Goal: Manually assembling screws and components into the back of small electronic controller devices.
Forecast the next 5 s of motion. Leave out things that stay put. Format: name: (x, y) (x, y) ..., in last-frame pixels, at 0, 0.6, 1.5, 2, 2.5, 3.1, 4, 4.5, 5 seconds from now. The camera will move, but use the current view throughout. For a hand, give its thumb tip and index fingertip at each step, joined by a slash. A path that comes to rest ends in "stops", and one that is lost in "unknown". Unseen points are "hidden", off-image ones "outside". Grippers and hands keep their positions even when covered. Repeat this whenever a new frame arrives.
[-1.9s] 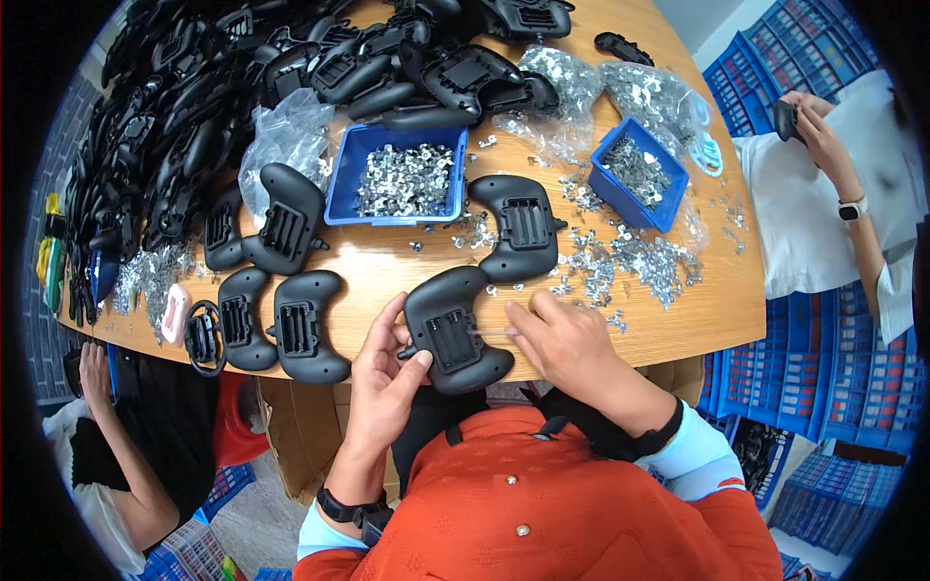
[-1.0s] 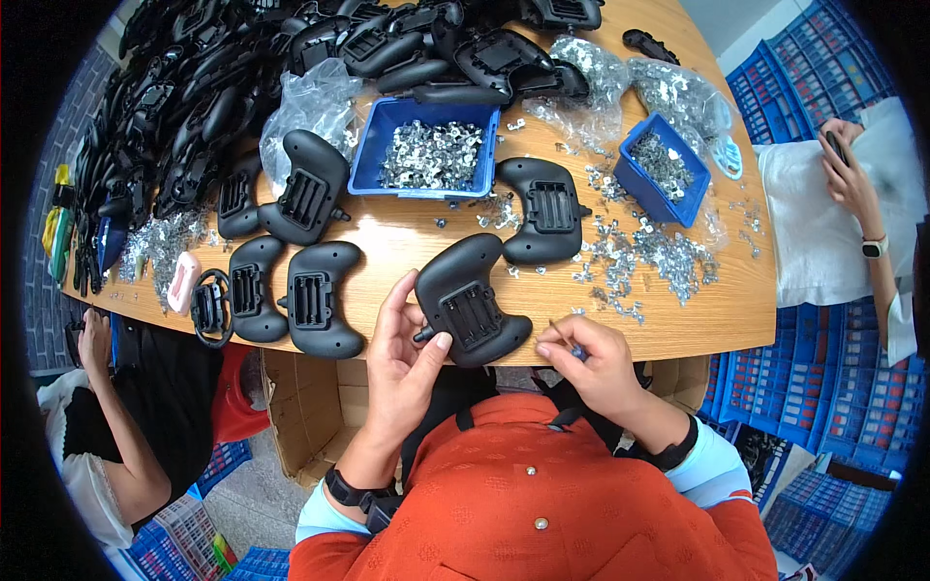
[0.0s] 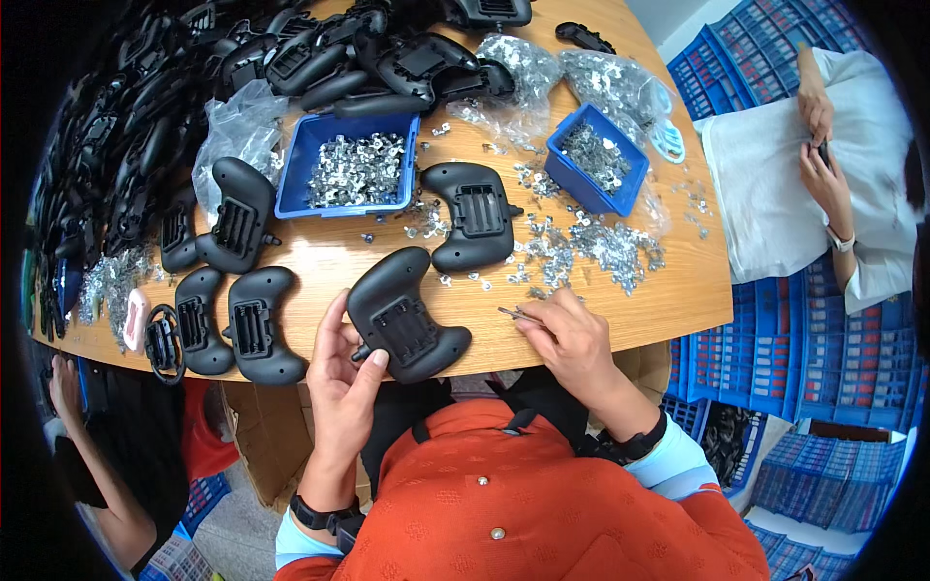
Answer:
small screwdriver: (529, 320) (614, 285) (593, 282) (588, 276) (603, 289) (436, 352) (414, 341) (419, 328) (479, 331)
small metal battery contact: hidden hidden hidden hidden (581, 286) (423, 372) (415, 363) (416, 358) (476, 338)
right hand: (524, 324)/(529, 310) (600, 285)/(604, 275) (586, 284)/(582, 269) (592, 283)/(596, 281) (590, 291)/(593, 284) (447, 364)/(447, 356) (436, 350)/(441, 342) (439, 343)/(444, 336) (496, 339)/(500, 332)

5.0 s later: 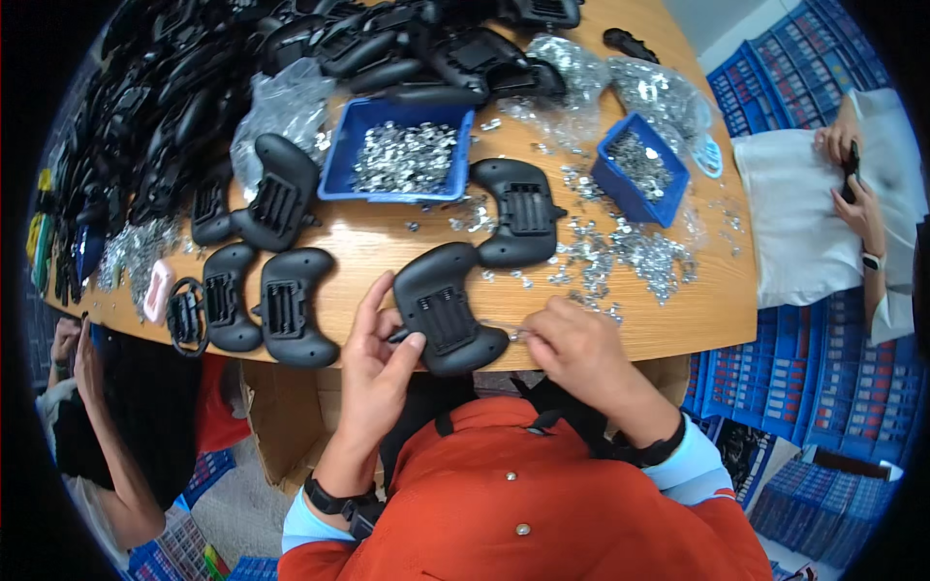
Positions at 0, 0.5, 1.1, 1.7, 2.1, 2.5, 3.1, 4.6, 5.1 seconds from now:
small screwdriver: (516, 328) (523, 297) (539, 384) (481, 397) (467, 402) (462, 398) (458, 363) (541, 320) (481, 336)
small metal battery contact: (514, 336) (515, 326) (515, 326) (515, 326) (515, 326) (515, 326) hidden (521, 325) (467, 345)
right hand: (531, 338)/(536, 331) (540, 306)/(539, 289) (545, 378)/(538, 347) (489, 371)/(481, 356) (474, 374)/(462, 354) (471, 372)/(460, 356) (463, 365)/(461, 352) (538, 328)/(535, 317) (488, 344)/(482, 332)

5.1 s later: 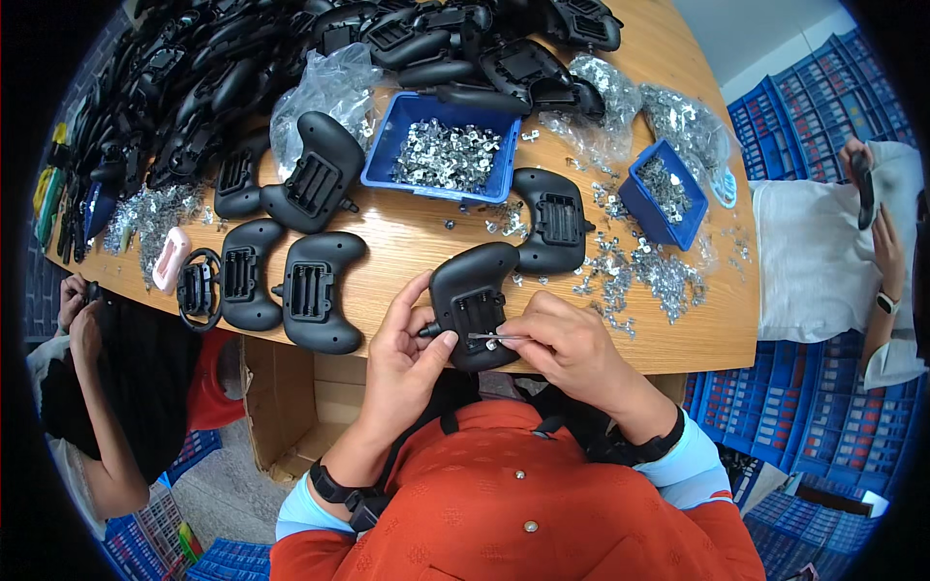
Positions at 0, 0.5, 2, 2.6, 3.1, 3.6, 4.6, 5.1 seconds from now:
small screwdriver: (507, 337) (541, 320) (510, 339) (488, 331) (499, 323) (482, 332) (525, 337) (514, 361)
small metal battery contact: (491, 344) (530, 319) (496, 347) (493, 346) stops
right hand: (513, 345)/(509, 332) (550, 325)/(551, 316) (522, 346)/(516, 335) (510, 334)/(508, 332) (515, 337)/(515, 331) (500, 343)/(508, 329) (507, 347)/(503, 334) (506, 348)/(504, 337)

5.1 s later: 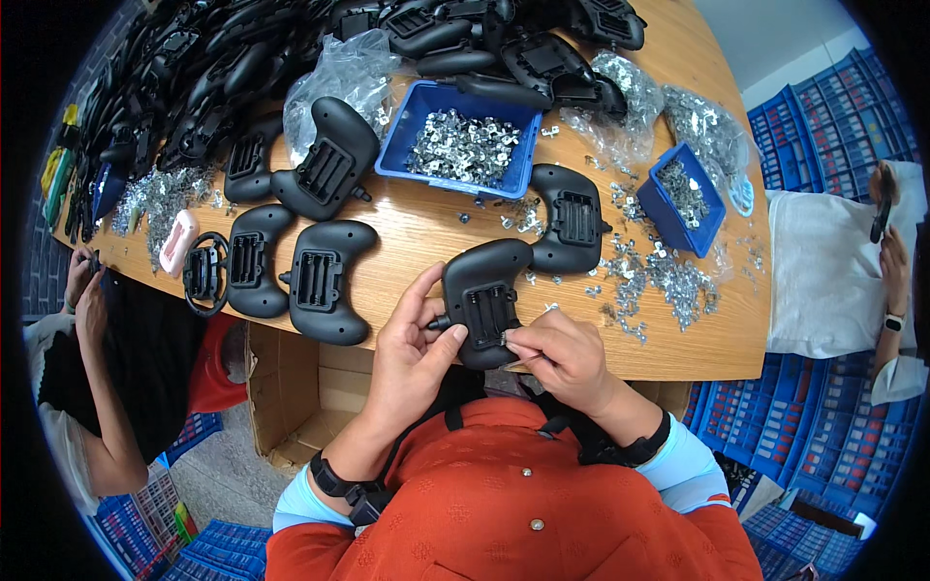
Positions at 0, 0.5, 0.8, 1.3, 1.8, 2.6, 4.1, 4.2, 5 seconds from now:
small screwdriver: (523, 360) (511, 367) (516, 361) (510, 357) (508, 349) (518, 342) (512, 358) (512, 358) (517, 345)

